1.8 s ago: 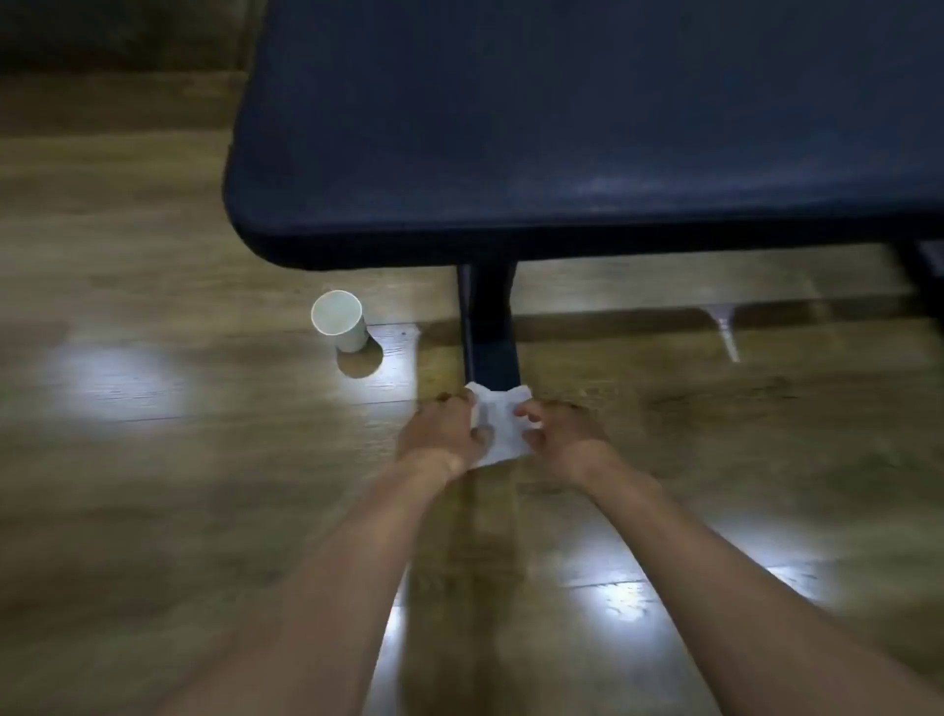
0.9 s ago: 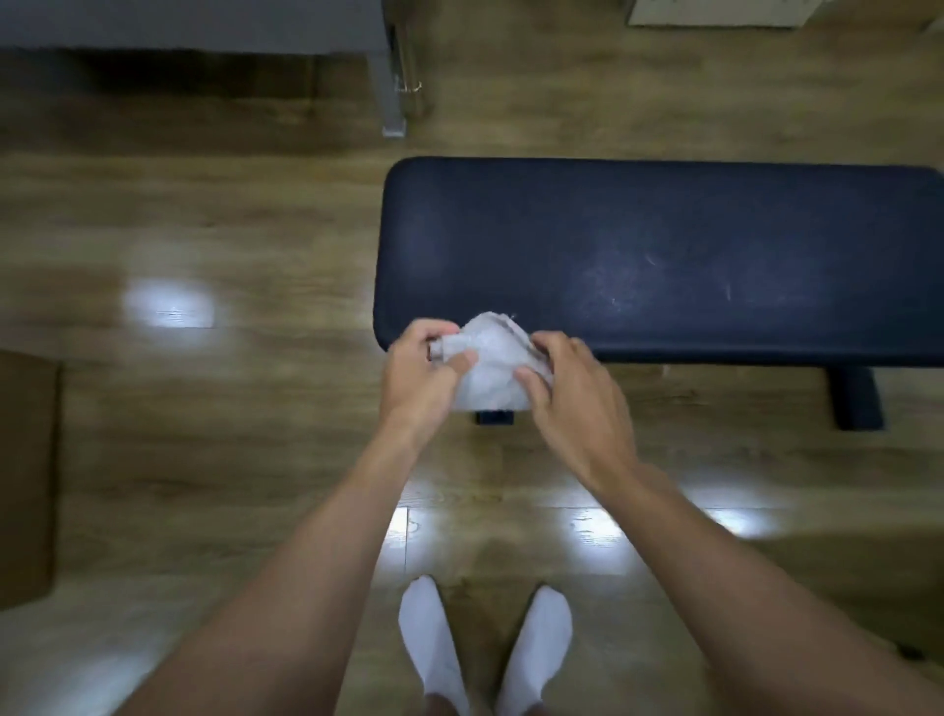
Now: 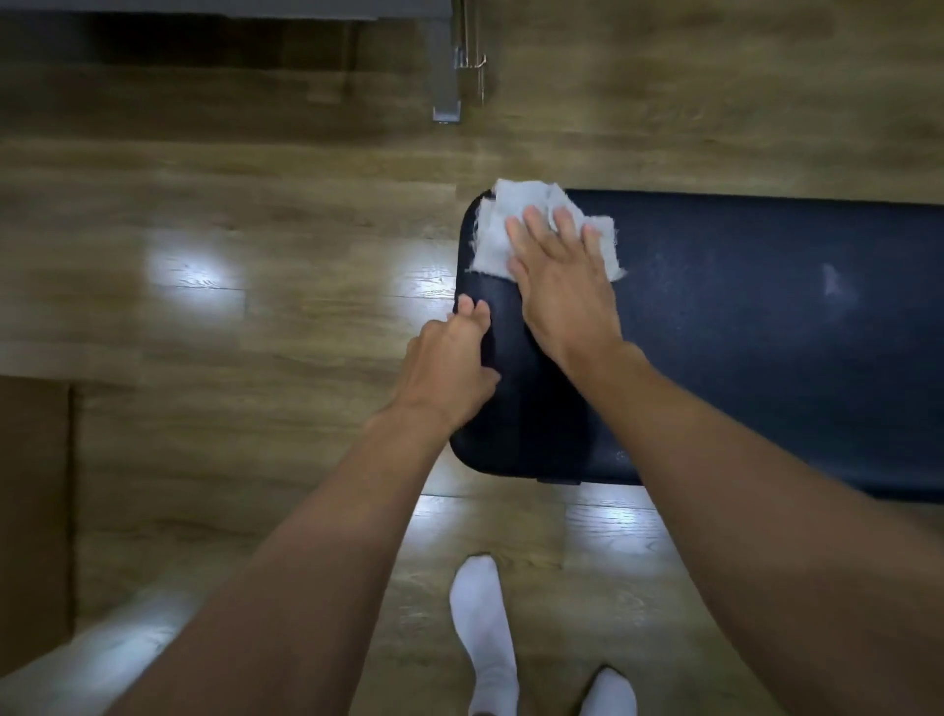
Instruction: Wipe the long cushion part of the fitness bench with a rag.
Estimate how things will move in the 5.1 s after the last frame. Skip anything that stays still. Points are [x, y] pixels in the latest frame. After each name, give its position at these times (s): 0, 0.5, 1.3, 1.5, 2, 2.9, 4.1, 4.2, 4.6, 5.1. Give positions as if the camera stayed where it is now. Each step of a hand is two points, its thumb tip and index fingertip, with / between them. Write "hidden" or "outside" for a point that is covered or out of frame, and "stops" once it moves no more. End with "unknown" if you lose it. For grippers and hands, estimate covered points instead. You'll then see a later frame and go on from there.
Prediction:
white rag: [540, 232] [527, 206] [605, 327] [620, 419] [646, 404] [701, 279] [768, 372] [759, 248] [804, 445] [818, 275]
left hand: [491, 375]/[479, 300] [458, 332]/[475, 297] [531, 398]/[506, 316] [512, 394]/[499, 296] [514, 399]/[501, 308] [562, 417]/[510, 321] [567, 409]/[492, 288] [565, 409]/[492, 288] [706, 386]/[709, 269] [696, 398]/[713, 277]
right hand: [530, 264]/[522, 224] [533, 236]/[508, 199] [620, 371]/[584, 322] [651, 466]/[601, 410] [679, 457]/[637, 392] [728, 325]/[684, 272] [814, 417]/[748, 358] [797, 295]/[743, 247] [853, 496]/[792, 434] [843, 326]/[801, 273]

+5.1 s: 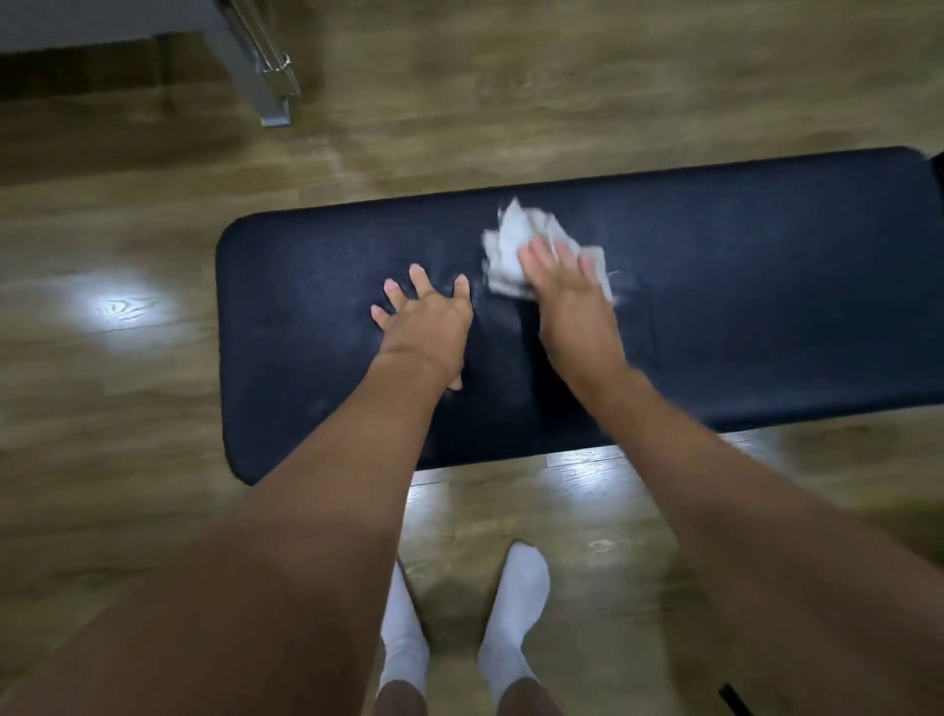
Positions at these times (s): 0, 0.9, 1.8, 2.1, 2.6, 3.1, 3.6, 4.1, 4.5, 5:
white rag: [540, 257] [603, 384] [616, 178] [669, 362] [639, 222] [662, 181] [722, 350] [745, 334] [726, 176] [764, 297]
left hand: [450, 387]/[456, 272] [480, 389]/[456, 274] [533, 360]/[519, 243] [533, 359]/[517, 244] [530, 362]/[515, 247] [530, 361]/[514, 246] [530, 356]/[518, 242] [587, 330]/[554, 231] [640, 336]/[631, 218] [641, 337]/[628, 218]
right hand: [565, 300]/[529, 256] [636, 423]/[591, 377] [647, 217]/[609, 192] [710, 401]/[654, 355] [666, 267]/[627, 230] [692, 231]/[653, 191] [766, 395]/[708, 336] [784, 387]/[738, 325] [749, 215]/[717, 174] [784, 340]/[748, 277]

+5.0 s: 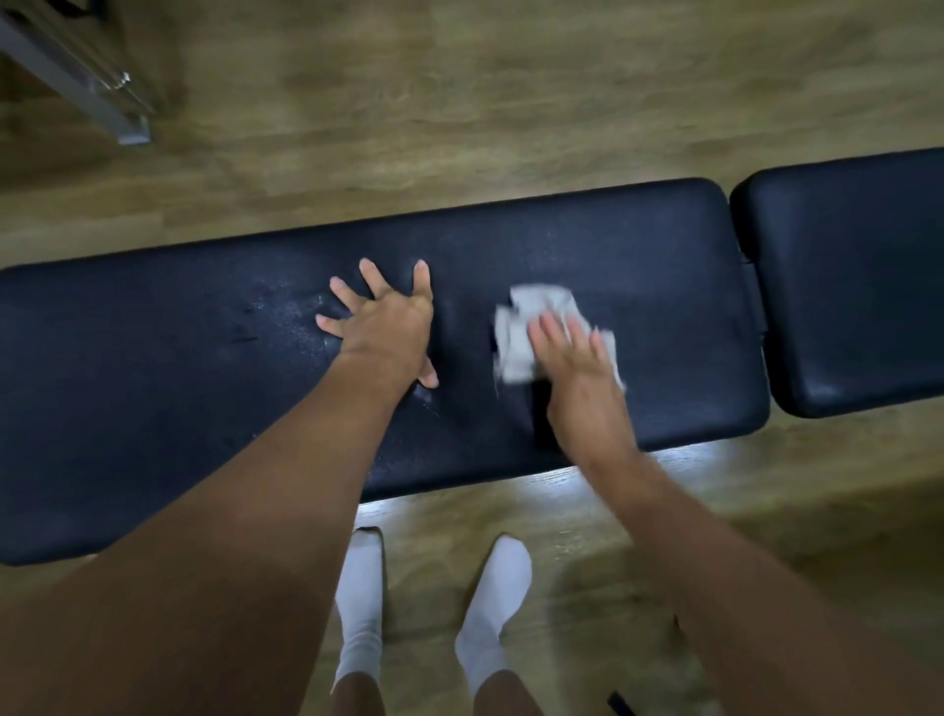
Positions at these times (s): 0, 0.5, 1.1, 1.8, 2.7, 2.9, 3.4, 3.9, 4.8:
white rag: [552, 338] [589, 412] [593, 345] [637, 399] [627, 266] [621, 213] [654, 254] [701, 378] [718, 253]
left hand: [433, 382]/[418, 258] [433, 382]/[419, 257] [441, 371]/[416, 253] [487, 362]/[468, 238] stops
right hand: [571, 381]/[536, 318] [634, 464]/[581, 402] [622, 393]/[586, 340] [686, 455]/[630, 390] [654, 311]/[613, 255] [652, 257]/[613, 215] [680, 306]/[645, 245] [732, 432]/[698, 368] [766, 232]/[767, 195]

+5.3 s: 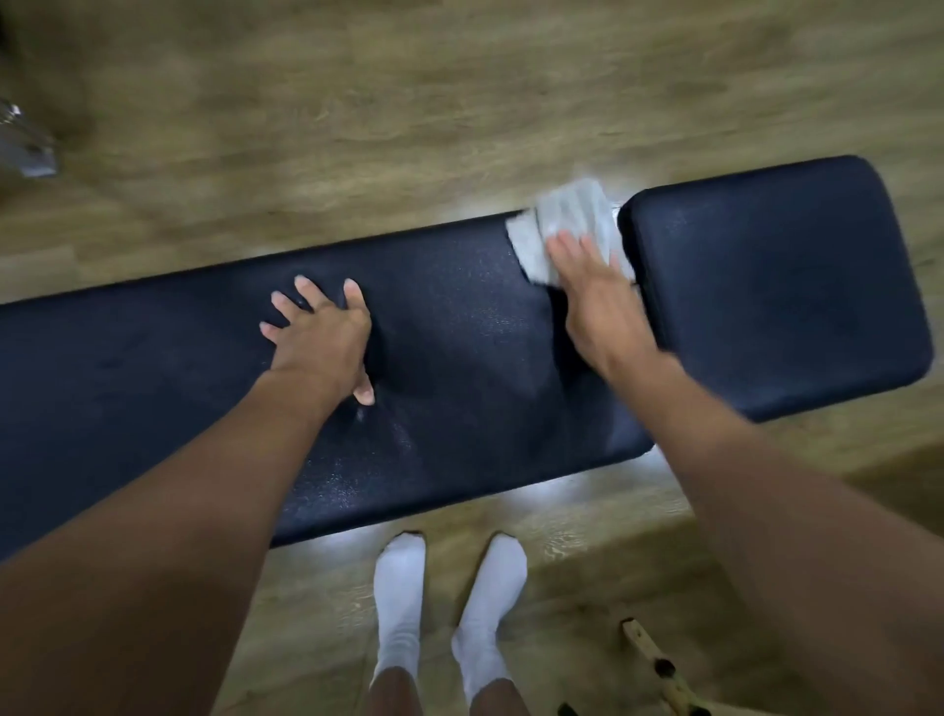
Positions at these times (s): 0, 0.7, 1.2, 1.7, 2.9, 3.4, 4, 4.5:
white rag: [569, 235] [553, 285] [486, 223] [487, 348] [420, 439] [357, 284] [332, 267] [298, 370]
left hand: [369, 396]/[344, 273] [368, 397]/[345, 273] [366, 402]/[345, 275] [311, 460]/[319, 336] [302, 461]/[296, 339] [266, 477]/[264, 348] [264, 479]/[262, 348] [230, 479]/[213, 360]
right hand: [594, 291]/[559, 241] [579, 350]/[542, 292] [506, 265]/[466, 210] [510, 407]/[468, 350] [462, 507]/[404, 442] [388, 342]/[341, 288] [344, 315]/[307, 246] [330, 420]/[279, 368]

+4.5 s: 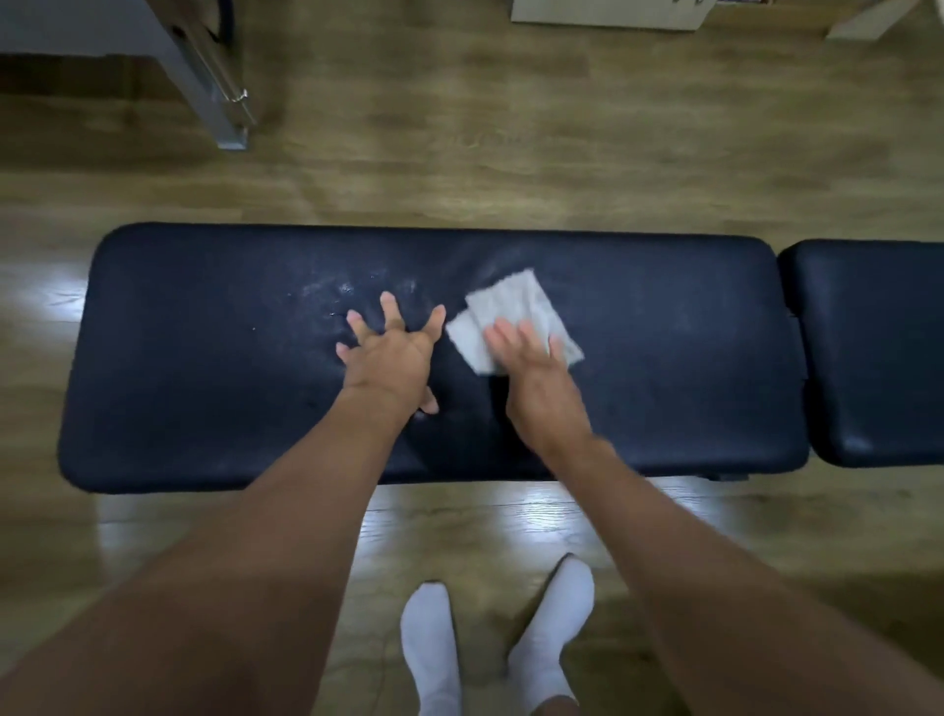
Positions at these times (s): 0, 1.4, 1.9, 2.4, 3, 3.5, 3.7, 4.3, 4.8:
white rag: [512, 325] [403, 279] [407, 410] [362, 381] [321, 296] [270, 272] [268, 284] [240, 254] [218, 315]
left hand: [431, 409]/[439, 303] [319, 423]/[320, 309] [319, 425]/[319, 309] [259, 435]/[284, 322] [223, 446]/[258, 328] [187, 450]/[197, 333] [190, 449]/[197, 333] [195, 448]/[197, 333] [144, 441]/[126, 344]
right hand: [528, 375]/[494, 320] [428, 331]/[385, 281] [439, 477]/[383, 418] [376, 447]/[348, 379] [333, 346]/[310, 292] [268, 316]/[259, 271] [271, 328]/[257, 277] [236, 286]/[223, 233] [214, 356]/[202, 300]

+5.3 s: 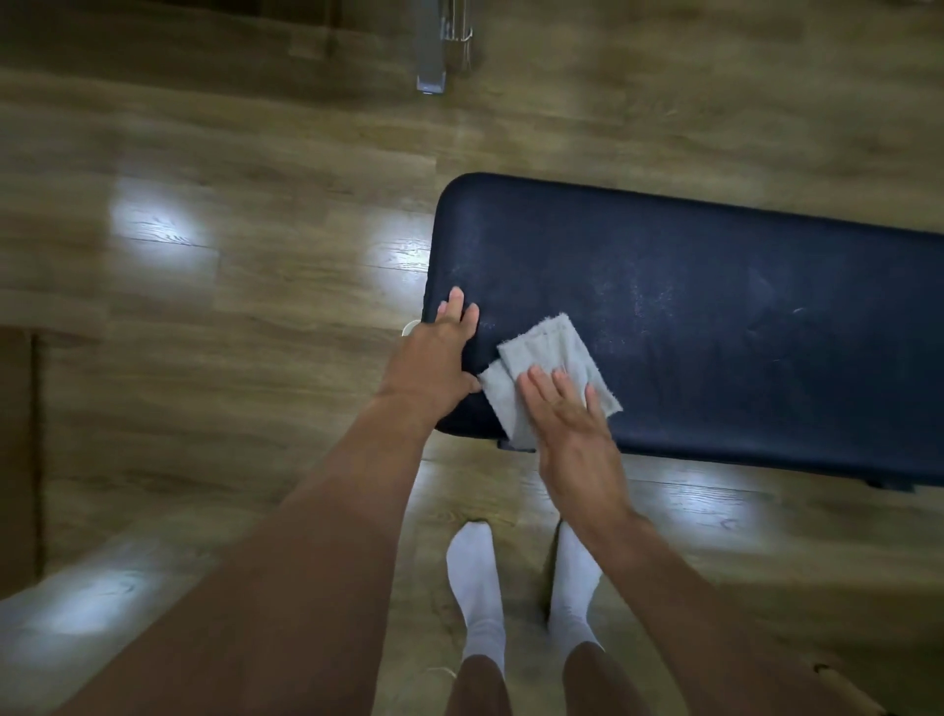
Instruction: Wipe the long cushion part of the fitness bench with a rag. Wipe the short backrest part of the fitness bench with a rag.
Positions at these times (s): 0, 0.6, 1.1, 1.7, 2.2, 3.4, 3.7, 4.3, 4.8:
white rag: [547, 379] [484, 291] [676, 387] outside outside outside outside outside outside
left hand: [480, 379]/[474, 295] [455, 341]/[470, 301] [676, 448]/[667, 395] outside outside outside outside outside outside
right hand: [554, 437]/[530, 376] [471, 345]/[451, 294] [675, 441]/[654, 394] outside outside outside outside outside outside

